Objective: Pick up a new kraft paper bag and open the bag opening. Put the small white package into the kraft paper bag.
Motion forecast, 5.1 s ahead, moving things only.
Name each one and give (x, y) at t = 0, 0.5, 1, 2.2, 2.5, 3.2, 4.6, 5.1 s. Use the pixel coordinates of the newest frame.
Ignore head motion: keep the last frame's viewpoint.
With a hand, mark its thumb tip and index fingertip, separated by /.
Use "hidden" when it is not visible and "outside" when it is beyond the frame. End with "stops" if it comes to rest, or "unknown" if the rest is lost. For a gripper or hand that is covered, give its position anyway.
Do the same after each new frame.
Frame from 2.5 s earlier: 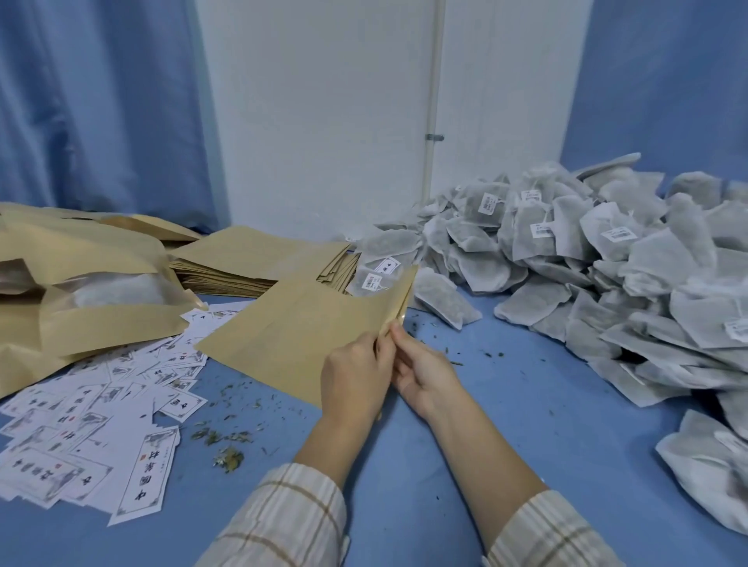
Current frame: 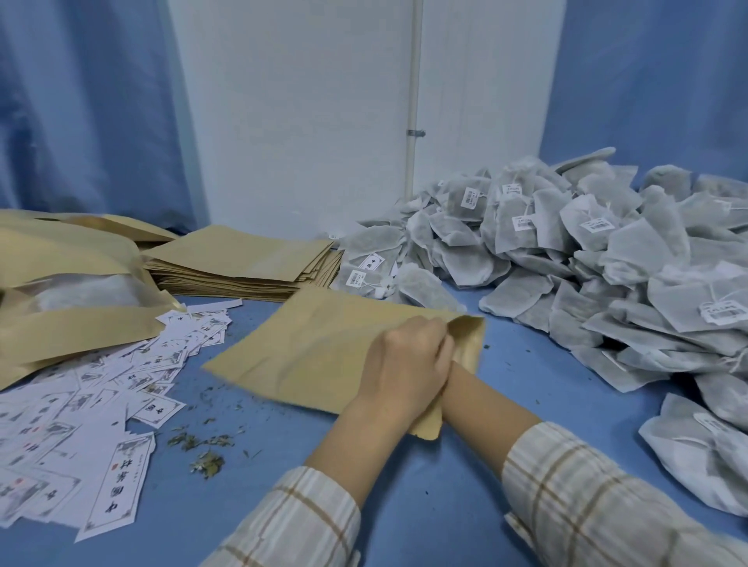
kraft paper bag with window: (339, 354) (365, 351) (327, 337) (351, 312) (392, 319) (343, 327) (359, 334) (368, 333)
small white sachet: (428, 290) (428, 290) (478, 293) hidden hidden hidden hidden hidden
small white sachet: (512, 295) (512, 295) (512, 295) (512, 295) (512, 295) (490, 271) hidden hidden
left hand: (442, 334)/(433, 356) (422, 318)/(432, 288) (412, 312)/(397, 277) (425, 278)/(411, 255) (466, 299)/(455, 272) (431, 300)/(414, 280) (446, 298)/(428, 280) (452, 296)/(436, 279)

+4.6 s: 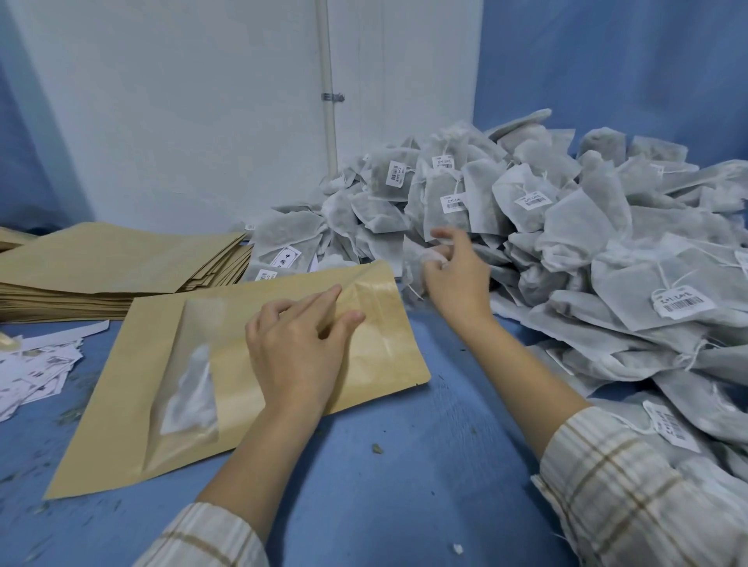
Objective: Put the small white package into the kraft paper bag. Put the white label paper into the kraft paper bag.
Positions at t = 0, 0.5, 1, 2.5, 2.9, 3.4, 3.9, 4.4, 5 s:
kraft paper bag with window: (240, 368) (250, 367) (217, 375) (98, 390) (103, 388) (172, 367) outside outside outside
left hand: (356, 306)/(335, 283) (363, 303)/(343, 282) (326, 291)/(313, 282) (226, 296)/(215, 290) (227, 299)/(216, 292) (273, 293)/(266, 280) outside outside outside
right hand: (436, 259)/(433, 231) (367, 307)/(353, 309) (359, 281)/(348, 282) (339, 289)/(343, 277) (351, 270)/(355, 290) (306, 310)/(296, 323) (102, 325)/(58, 328) outside outside/(11, 379)

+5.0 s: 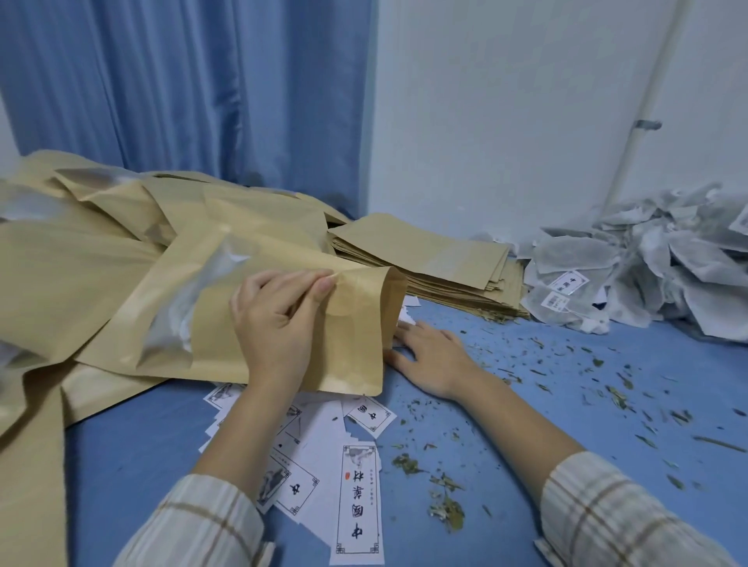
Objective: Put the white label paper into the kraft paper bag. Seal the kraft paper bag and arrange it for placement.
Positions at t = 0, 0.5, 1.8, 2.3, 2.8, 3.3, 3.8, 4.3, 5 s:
kraft paper bag with window: (245, 316) (248, 315) (340, 338) (530, 265) outside (726, 243) (732, 240) outside outside
white printed paper label: (404, 318) (404, 336) hidden hidden hidden hidden hidden hidden hidden
left hand: (328, 275)/(331, 267) (331, 277)/(333, 270) (428, 282)/(427, 265) (590, 152)/(607, 145) outside (747, 112)/outside (641, 106)/(642, 118) (664, 86)/(625, 111) (685, 110)/(697, 116)
right hand: (382, 344)/(382, 325) (404, 341)/(402, 327) (434, 280)/(445, 285) unknown

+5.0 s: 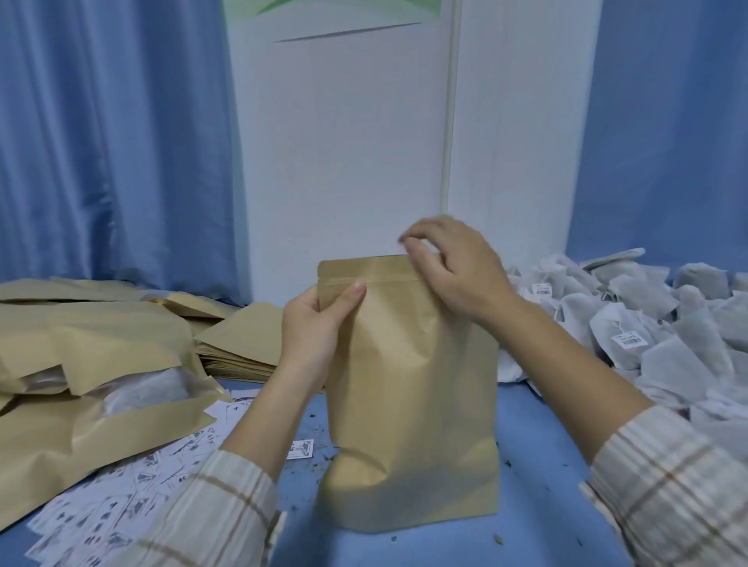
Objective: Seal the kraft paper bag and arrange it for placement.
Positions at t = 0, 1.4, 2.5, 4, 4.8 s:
kraft paper bag with window: (409, 392) (396, 380) (366, 393) (386, 392) (382, 380)
left hand: (360, 283)/(363, 289) (321, 263)/(336, 294) (295, 278)/(279, 291) (387, 285)/(369, 294) (419, 291)/(413, 259)
right hand: (407, 241)/(401, 240) (339, 286)/(357, 278) (405, 286)/(449, 275) (396, 296)/(408, 286) (420, 289)/(464, 288)

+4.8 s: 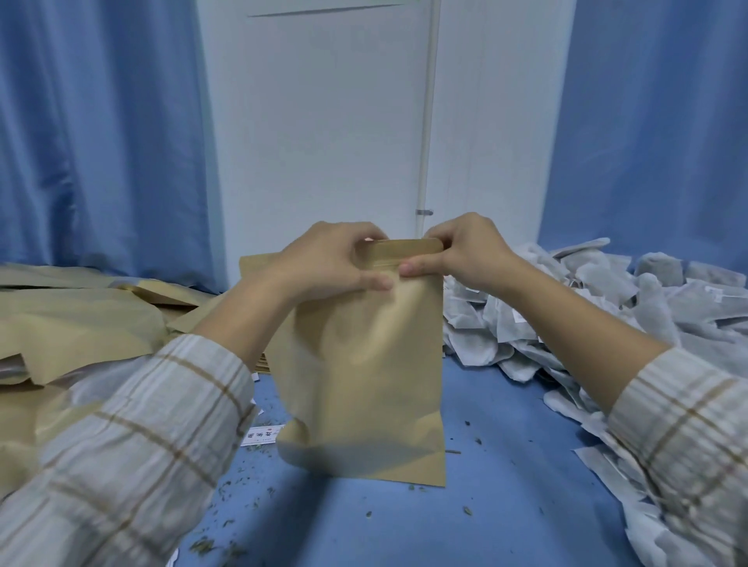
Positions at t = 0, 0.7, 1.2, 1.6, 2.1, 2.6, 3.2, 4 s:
kraft paper bag with window: (356, 362) (356, 359) (359, 361) (377, 364) (369, 363) (374, 364) (379, 370) (382, 364)
left hand: (393, 275)/(388, 244) (388, 270)/(379, 262) (381, 256)/(379, 259) (337, 283)/(321, 258) (345, 269)/(331, 265) (339, 266)/(335, 266) (347, 264)/(327, 245) (335, 333)/(335, 327)
right hand: (394, 273)/(437, 272) (396, 265)/(402, 262) (386, 263)/(396, 265) (409, 268)/(417, 269) (355, 270)/(370, 271) (342, 275)/(354, 270) (383, 253)/(444, 260) (449, 231)/(448, 265)

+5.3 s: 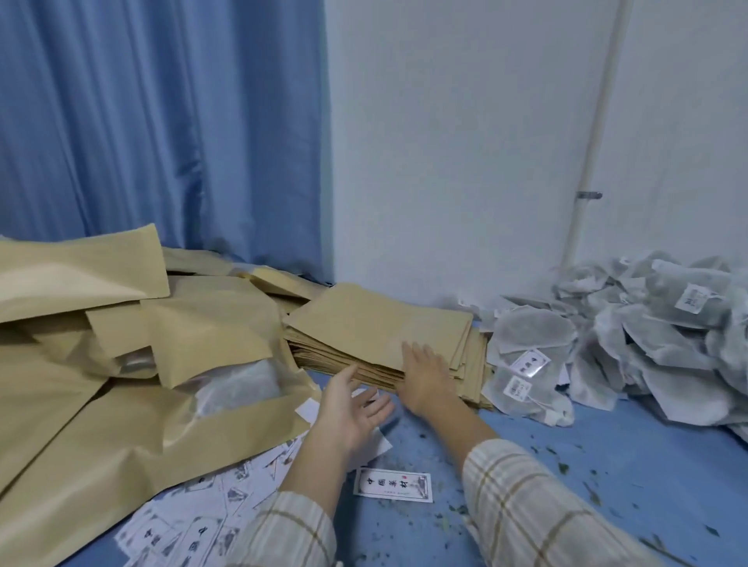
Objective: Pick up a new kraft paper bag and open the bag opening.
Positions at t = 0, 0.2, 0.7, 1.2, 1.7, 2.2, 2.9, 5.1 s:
kraft paper bag: (380, 326) (386, 336) (450, 410) outside outside outside outside outside
left hand: (365, 366)/(367, 382) (384, 374)/(382, 389) (436, 386)/(424, 332) (430, 469)/(513, 434) outside/(647, 522) outside/(702, 540) outside outside
right hand: (401, 373)/(409, 338) (429, 406)/(417, 380) (466, 432)/(461, 401) outside/(700, 498) outside (707, 566)/outside outside outside

